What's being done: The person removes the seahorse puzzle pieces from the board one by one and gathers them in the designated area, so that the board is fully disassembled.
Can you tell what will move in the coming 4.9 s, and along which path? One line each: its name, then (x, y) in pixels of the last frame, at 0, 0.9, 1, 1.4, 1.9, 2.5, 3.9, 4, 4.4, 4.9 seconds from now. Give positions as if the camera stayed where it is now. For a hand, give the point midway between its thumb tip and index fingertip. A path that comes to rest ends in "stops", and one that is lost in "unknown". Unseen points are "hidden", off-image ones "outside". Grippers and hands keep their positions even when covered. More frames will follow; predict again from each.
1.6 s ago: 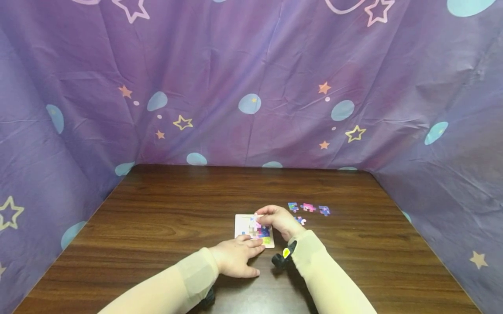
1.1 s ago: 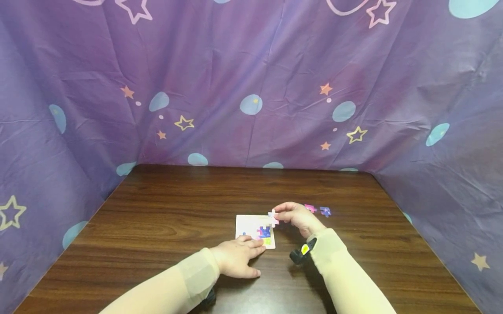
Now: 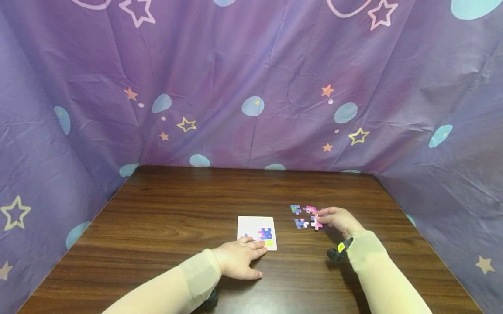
right hand: (321, 216) (320, 218) (318, 216) (291, 217) (271, 227) stops

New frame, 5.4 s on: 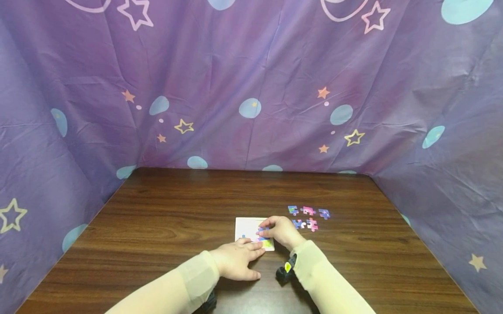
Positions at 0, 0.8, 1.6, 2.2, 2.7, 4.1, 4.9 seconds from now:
blue puzzle piece with pink edge: (263, 233) (263, 234) (263, 233) (264, 233) (264, 231) (317, 224) (330, 226)
right hand: (266, 229) (269, 228) (272, 228) (270, 228) (271, 227) (324, 219) (336, 223)

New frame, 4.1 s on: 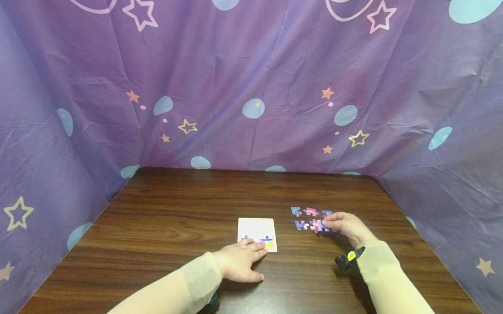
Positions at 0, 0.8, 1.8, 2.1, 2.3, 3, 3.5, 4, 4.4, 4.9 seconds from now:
blue puzzle piece with pink edge: (321, 226) (334, 228) stops
right hand: (327, 221) (340, 224) (312, 218) (283, 228) (274, 235) (273, 238) (273, 238) (273, 238) (271, 238) (256, 234)

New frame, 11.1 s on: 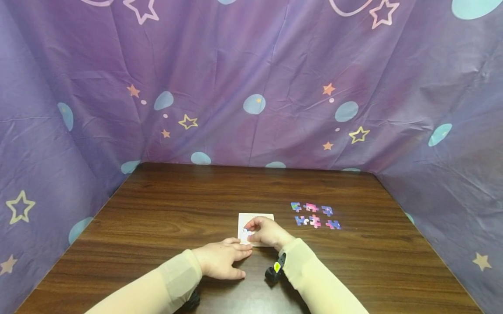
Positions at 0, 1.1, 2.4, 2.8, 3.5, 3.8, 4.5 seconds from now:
blue and pale yellow corner puzzle piece: (246, 236) (247, 237) (267, 224) (295, 227) (306, 236) stops
right hand: (254, 233) (254, 232) (274, 219) (300, 222) (313, 231) (307, 228) (264, 229)

